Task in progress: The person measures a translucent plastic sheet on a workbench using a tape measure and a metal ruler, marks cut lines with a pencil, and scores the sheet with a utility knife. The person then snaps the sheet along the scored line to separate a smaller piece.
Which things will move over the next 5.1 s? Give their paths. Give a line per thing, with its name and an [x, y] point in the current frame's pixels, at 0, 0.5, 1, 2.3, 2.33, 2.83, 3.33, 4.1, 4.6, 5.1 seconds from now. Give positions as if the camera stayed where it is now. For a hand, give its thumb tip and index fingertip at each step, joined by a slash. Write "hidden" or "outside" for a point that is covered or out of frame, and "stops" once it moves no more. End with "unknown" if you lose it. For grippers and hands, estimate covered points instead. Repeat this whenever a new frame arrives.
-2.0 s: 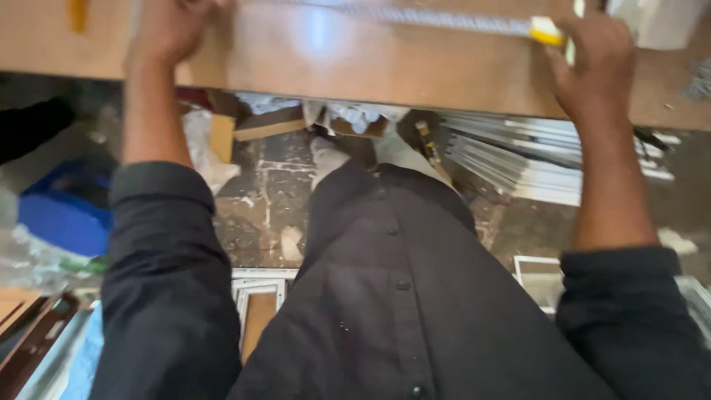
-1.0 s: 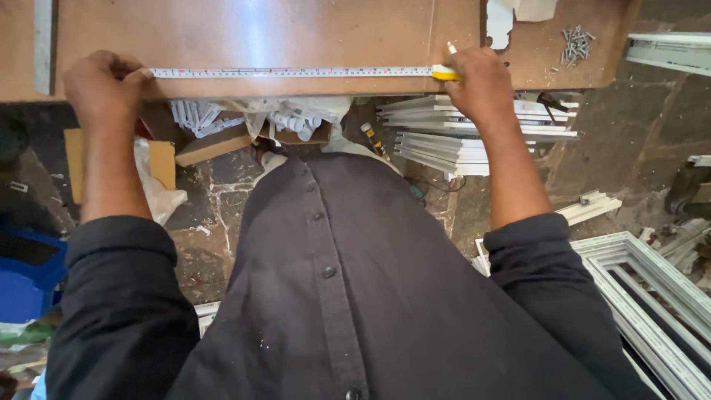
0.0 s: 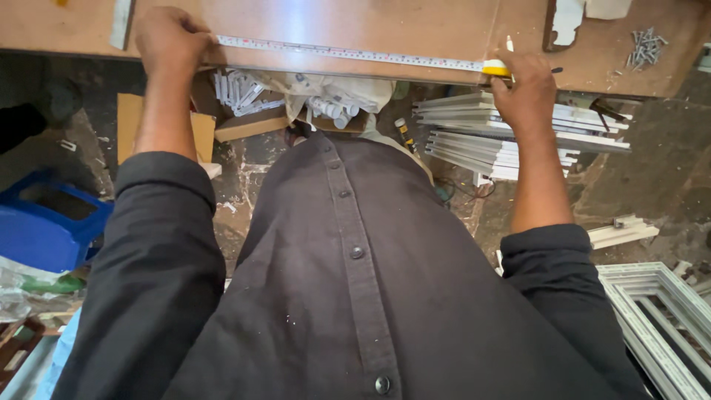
yellow and white tape measure: [495, 68] [499, 67] [507, 68] [503, 68] [504, 68] [493, 65] [474, 58] outside outside hidden
white pencil: [510, 46] [516, 44] [377, 44] [369, 39] [370, 38] [511, 63] [491, 49] [457, 82] [435, 103] [340, 181]
metal ruler: [122, 22] [122, 22] [122, 22] [122, 22] [122, 22] [122, 22] [122, 22] [122, 22] outside outside
left hand: [214, 35]/[199, 27] [223, 36]/[207, 32] [220, 37]/[208, 32] [223, 38]/[213, 36] [223, 39]/[213, 36] [221, 43]/[215, 36] [281, 51]/[268, 41] [280, 104]/[269, 93] outside [213, 1]/outside
right hand: [496, 82]/[498, 53] [496, 76]/[506, 42] [367, 38]/[362, 37] [356, 34]/[355, 39] [355, 33]/[354, 38] [491, 77]/[501, 54] [471, 78]/[475, 54] unknown

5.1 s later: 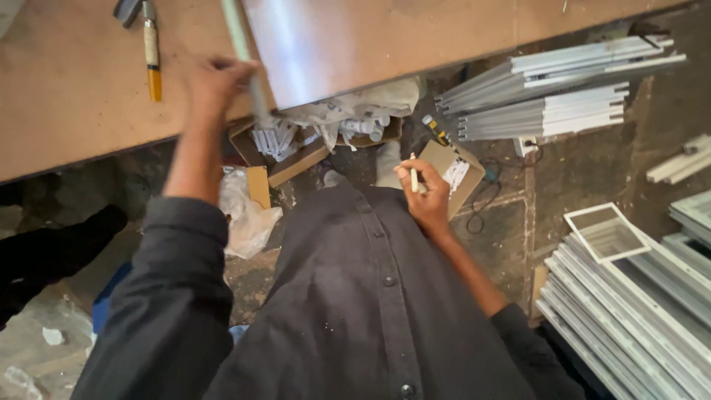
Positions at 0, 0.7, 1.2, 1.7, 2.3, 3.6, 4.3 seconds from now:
white pencil: [413, 177] [426, 208] [433, 94] outside hidden hidden hidden
metal ruler: [243, 53] [372, 54] [375, 39] [369, 39] [368, 3] [382, 46] [380, 33]
cutter with amber handle: [151, 50] [151, 50] [151, 50] [151, 50] [154, 56] [489, 13] [475, 2]
left hand: [260, 65]/[248, 66] [365, 67]/[350, 11] [375, 70]/[358, 5] [385, 70]/[373, 4] [389, 76]/[379, 7] [377, 63]/[363, 10] [383, 58]/[367, 3]
right hand: [403, 169]/[406, 163] [415, 201]/[417, 197] [425, 109]/[422, 93] outside [149, 60]/[149, 55] outside outside

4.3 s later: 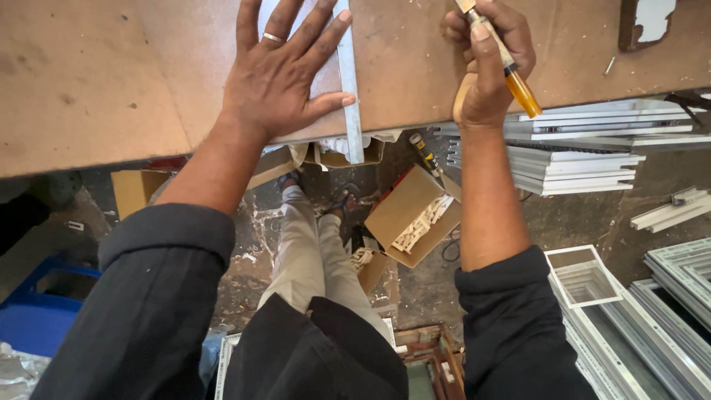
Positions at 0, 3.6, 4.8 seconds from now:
cutter with amber handle: [498, 53] hidden [391, 126]

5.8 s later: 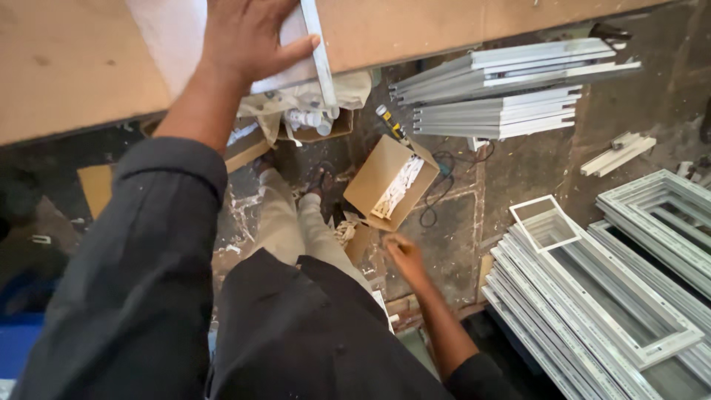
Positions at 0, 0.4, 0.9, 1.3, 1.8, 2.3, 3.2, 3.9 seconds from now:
metal ruler: [319, 50] outside [176, 12] [189, 8] outside [27, 33] stops
cutter with amber handle: [400, 246] [424, 274] [419, 255] [427, 240] [472, 191] [468, 136] [429, 115] [397, 64]
translucent sheet: [311, 36] [311, 36] [311, 36] [311, 36] [311, 36] outside outside [282, 37]
left hand: [300, 43]/outside [264, 44]/[274, 26] [208, 43]/[226, 14] [225, 4]/outside outside [163, 57]/[156, 90] [191, 118]/[188, 115] [239, 165]/[243, 165]
right hand: [387, 239]/[382, 235] [413, 260]/[408, 258] [405, 241]/[401, 239] [414, 226]/[411, 224] [465, 171]/[452, 178] [450, 129]/[444, 129] [421, 95]/[404, 83] [386, 34]/[375, 36]

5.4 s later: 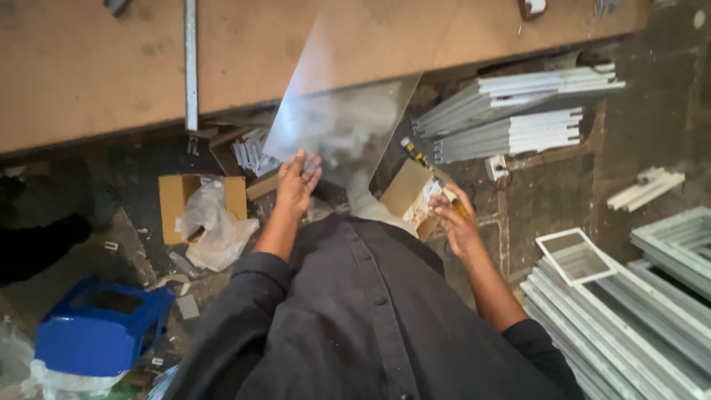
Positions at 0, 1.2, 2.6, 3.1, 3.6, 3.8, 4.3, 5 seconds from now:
cutter with amber handle: [449, 196] [421, 124] [417, 128] [417, 143] [414, 135] [403, 130] stops
translucent sheet: [358, 78] [360, 106] stops
left hand: [302, 149]/[300, 152] [314, 187]/[321, 187] [329, 190]/[328, 189] [320, 189]/[324, 191] [319, 192]/[325, 193] stops
right hand: [439, 207]/[446, 184] [422, 130]/[414, 126] [412, 149]/[408, 138] [410, 157]/[406, 149] [409, 150]/[404, 140] [401, 147]/[393, 131] [401, 144]/[392, 124] [409, 131]/[397, 121]

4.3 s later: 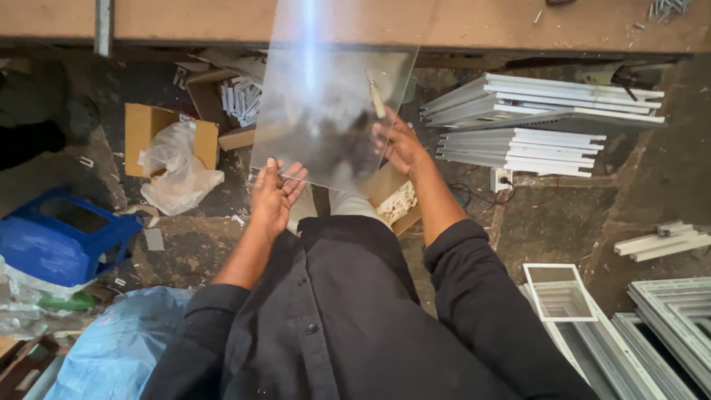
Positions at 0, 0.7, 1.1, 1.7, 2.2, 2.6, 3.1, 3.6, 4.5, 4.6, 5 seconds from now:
cutter with amber handle: [378, 102] [383, 106] [387, 105] [390, 108] [393, 109] [380, 113] [371, 161] [432, 145] [454, 132] [435, 127] [434, 136]
translucent sheet: [337, 73] [340, 72] [341, 72] [342, 73] [342, 74] [342, 76] [353, 85] [363, 75] [375, 75] [368, 66] [371, 17]
left hand: [269, 162]/[281, 164] [271, 162]/[282, 166] [271, 162]/[282, 165] [271, 162]/[282, 166] [271, 162]/[282, 166] [271, 163]/[284, 167] [280, 177]/[293, 179] [299, 141]/[299, 162] [316, 151]/[316, 162] [319, 144]/[315, 158] [319, 157]/[317, 171]
right hand: [373, 127]/[371, 100] [385, 114]/[379, 99] [392, 118]/[388, 96] [388, 127]/[387, 103] [386, 133]/[389, 105] [373, 133]/[378, 108] [368, 165]/[362, 160] [417, 150]/[413, 153] [430, 134]/[443, 132] [424, 128]/[441, 125] [418, 147]/[434, 141]

